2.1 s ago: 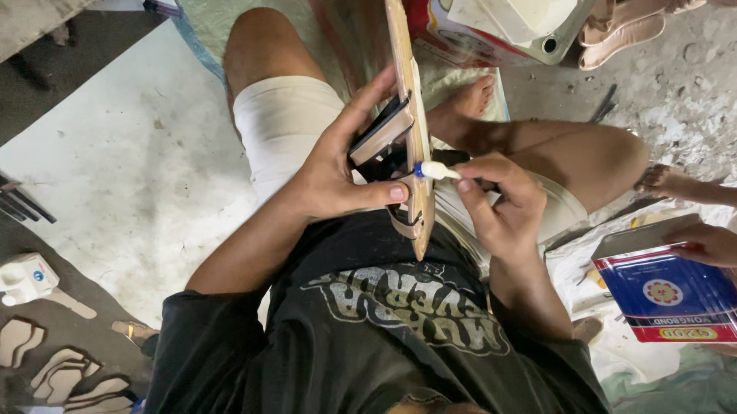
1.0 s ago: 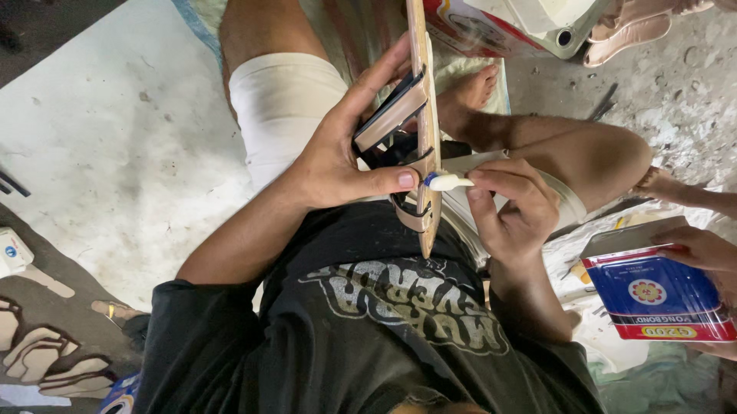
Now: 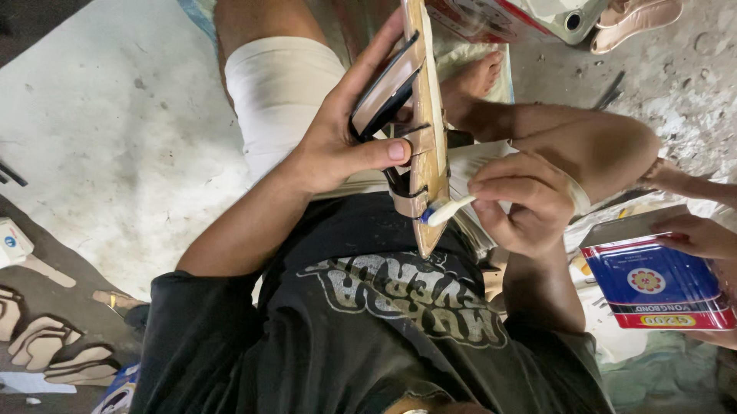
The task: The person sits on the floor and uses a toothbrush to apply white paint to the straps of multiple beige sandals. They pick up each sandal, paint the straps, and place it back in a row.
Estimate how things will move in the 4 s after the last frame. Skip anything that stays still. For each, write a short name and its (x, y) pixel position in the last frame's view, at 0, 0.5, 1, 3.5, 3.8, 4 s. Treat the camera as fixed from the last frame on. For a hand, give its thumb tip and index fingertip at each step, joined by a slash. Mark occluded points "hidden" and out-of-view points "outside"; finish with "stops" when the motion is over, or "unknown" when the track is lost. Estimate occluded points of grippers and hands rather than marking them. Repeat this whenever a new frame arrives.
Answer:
white and blue toothbrush: (463, 204) (513, 81) (632, 74) (540, 59) (532, 45) (499, 0)
beige strappy sandal: (417, 129) (397, 66) (435, 81) outside outside outside
left hand: (407, 154)/(393, 28) (409, 150)/(408, 51) (406, 212)/(433, 161) outside outside outside
right hand: (474, 193)/(480, 184) (485, 125)/(468, 88) (510, 123)/(560, 90) (492, 79)/(501, 79) (484, 67)/(494, 65) (435, 23)/(463, 10)

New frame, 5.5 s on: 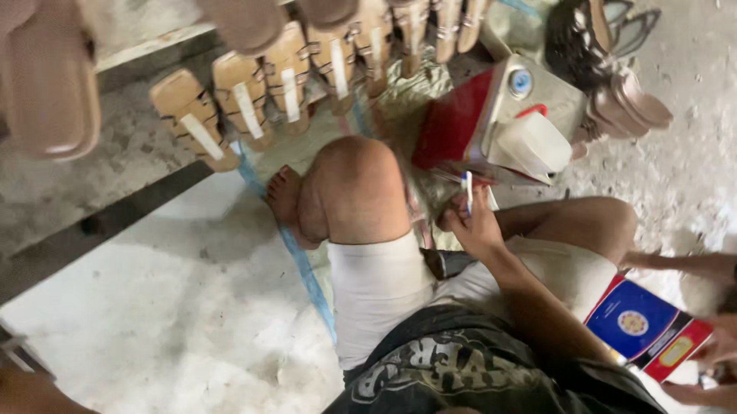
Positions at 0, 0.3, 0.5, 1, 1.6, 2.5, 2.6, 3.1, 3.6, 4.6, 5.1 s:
white and blue toothbrush: (469, 195) (465, 232) (485, 279) (533, 271) (531, 265) (527, 254) (532, 249) (540, 266) (544, 258) (558, 262) (569, 277)
beige strappy sandal: hidden (217, 266) (357, 209) (490, 240) (475, 249) (496, 214) (497, 213) (509, 223) (540, 254) (556, 278) (562, 288)
left hand: (84, 303)/(22, 297) (242, 351)/(228, 307) (383, 320)/(360, 283) (474, 215)/(485, 183) (486, 273)/(453, 218) (503, 267)/(518, 257) (503, 267)/(521, 259) (511, 275)/(525, 260) (530, 296)/(551, 254) (568, 317)/(530, 224) (565, 295)/(533, 220)
right hand: (445, 209)/(458, 193) (439, 253)/(454, 246) (465, 304)/(484, 287) (514, 298)/(519, 292) (549, 155)/(540, 144) (537, 263)/(537, 254) (542, 257)/(545, 249) (546, 267)/(550, 260) (551, 263)/(556, 258) (565, 262)/(572, 257) (575, 273)/(578, 266)

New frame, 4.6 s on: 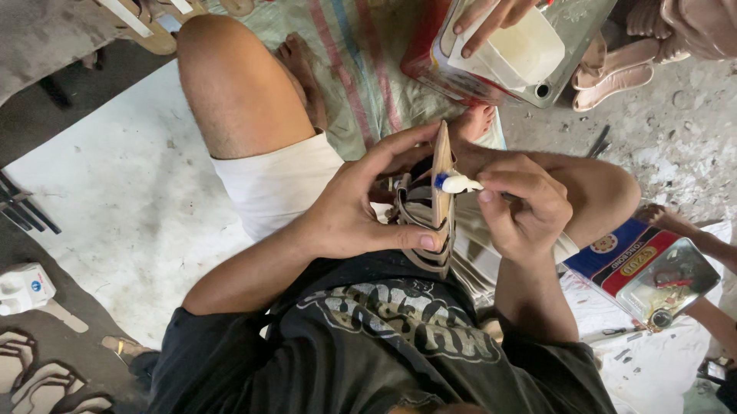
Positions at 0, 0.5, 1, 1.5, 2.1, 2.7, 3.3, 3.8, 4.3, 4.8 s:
white and blue toothbrush: (472, 185) (481, 205) (460, 185) (471, 170) (461, 214) (557, 113) (557, 90) (455, 189) (464, 189) (472, 187)
beige strappy sandal: (435, 198) (432, 209) (418, 196) (422, 200) (416, 196) (397, 190) (392, 184) (422, 197) (424, 201) (419, 191)
left hand: (429, 245)/(428, 126) (423, 216)/(426, 119) (397, 160)/(417, 96) (411, 163)/(421, 105) (399, 170)/(411, 112) (352, 125)/(400, 134) (363, 141)/(379, 106) (408, 182)/(399, 113) (415, 188)/(401, 118) (411, 184)/(389, 107)
right hand: (482, 186)/(489, 181) (491, 201)/(495, 192) (470, 183)/(480, 177) (484, 173)/(493, 167) (473, 203)/(479, 194) (540, 110)/(540, 96) (571, 93)/(568, 86) (467, 192)/(472, 183) (477, 191)/(485, 185) (479, 201)/(491, 186)

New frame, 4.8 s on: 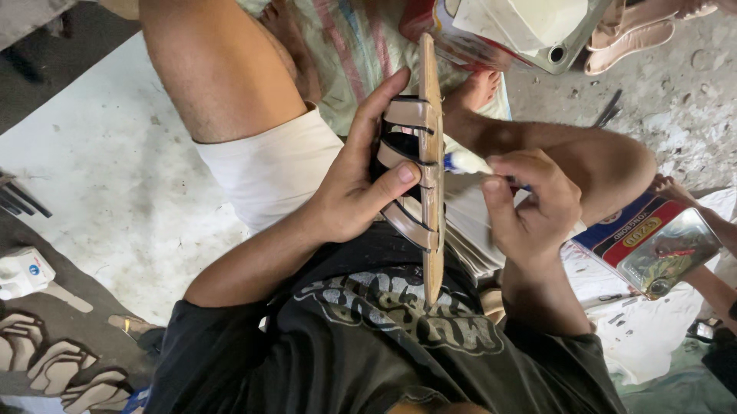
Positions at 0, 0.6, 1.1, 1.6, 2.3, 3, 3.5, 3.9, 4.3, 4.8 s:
white and blue toothbrush: (479, 167) (491, 189) (490, 123) (496, 142) (463, 184) (474, 178) (470, 185) (468, 178) (462, 252) (551, 125)
beige strappy sandal: (423, 175) (417, 78) (438, 100) (443, 105) (426, 106) (432, 112) (398, 100) (399, 100) (411, 86) (449, 121)
left hand: (414, 168)/(390, 80) (380, 162)/(412, 92) (406, 181)/(428, 155) (418, 191)/(434, 170) (413, 180)/(425, 163) (413, 182)/(422, 169) (406, 172)/(415, 152) (407, 169)/(415, 150) (402, 132)/(422, 103) (428, 154)/(425, 98)
right hand: (486, 181)/(499, 165) (445, 203)/(443, 170) (500, 133)/(514, 123) (506, 145)/(518, 140) (472, 179)/(483, 168) (487, 173)/(498, 167) (481, 184)/(490, 174) (478, 180)/(487, 171) (445, 191)/(477, 186) (528, 141)/(541, 124)

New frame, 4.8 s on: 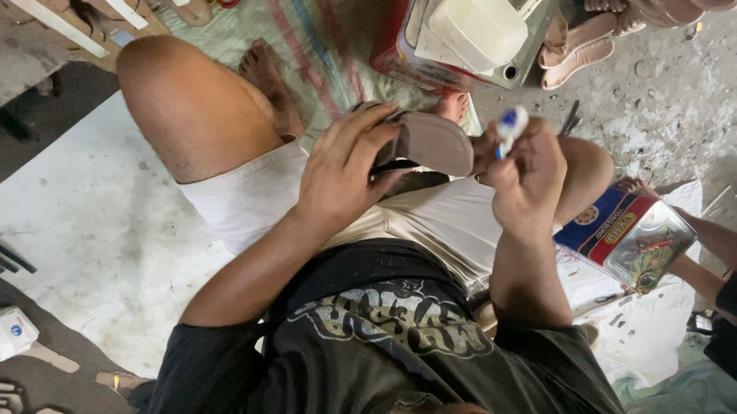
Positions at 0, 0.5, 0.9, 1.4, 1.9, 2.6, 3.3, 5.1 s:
white and blue toothbrush: (507, 136) (584, 33) (494, 112) (407, 181) (419, 193) (442, 127) (433, 164) hidden
beige strappy sandal: (417, 140) (383, 150) (370, 138) (379, 131) (381, 135) (387, 186) (387, 193) (379, 190)
left hand: (403, 172)/(393, 122) (385, 179)/(370, 136) (373, 169)/(349, 163) (380, 177)/(370, 173) (386, 168)/(373, 135) (385, 185)/(396, 122) (393, 169)/(401, 95) (344, 176)/(371, 144)
right hand: (488, 151)/(499, 136) (509, 26)/(502, 23) (503, 120)/(500, 111) (420, 188)/(420, 178) (427, 195)/(432, 188) (449, 140)/(457, 130) (444, 158)/(451, 154) unknown

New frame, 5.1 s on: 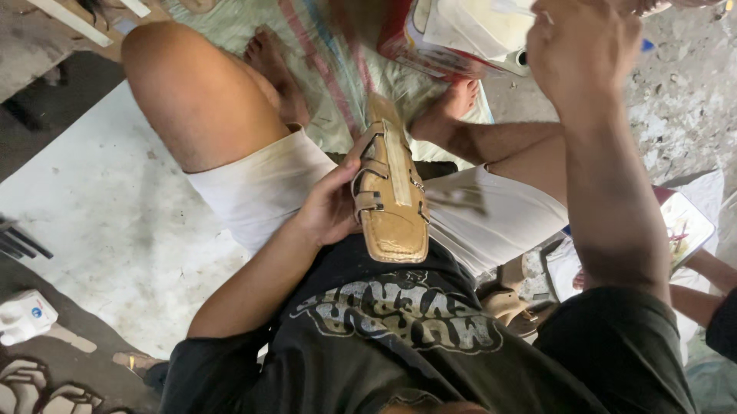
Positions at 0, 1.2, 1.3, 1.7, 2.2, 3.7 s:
white and blue toothbrush: hidden (434, 211) (437, 214) (435, 202) (441, 220) outside
beige strappy sandal: (389, 182) (386, 145) (386, 147) (391, 153) (389, 160) (387, 93)
left hand: (354, 168)/(381, 134) (391, 196)/(348, 96) (391, 198)/(350, 97) (394, 196)/(355, 99) (400, 196)/(360, 99) (419, 150)/(366, 92)

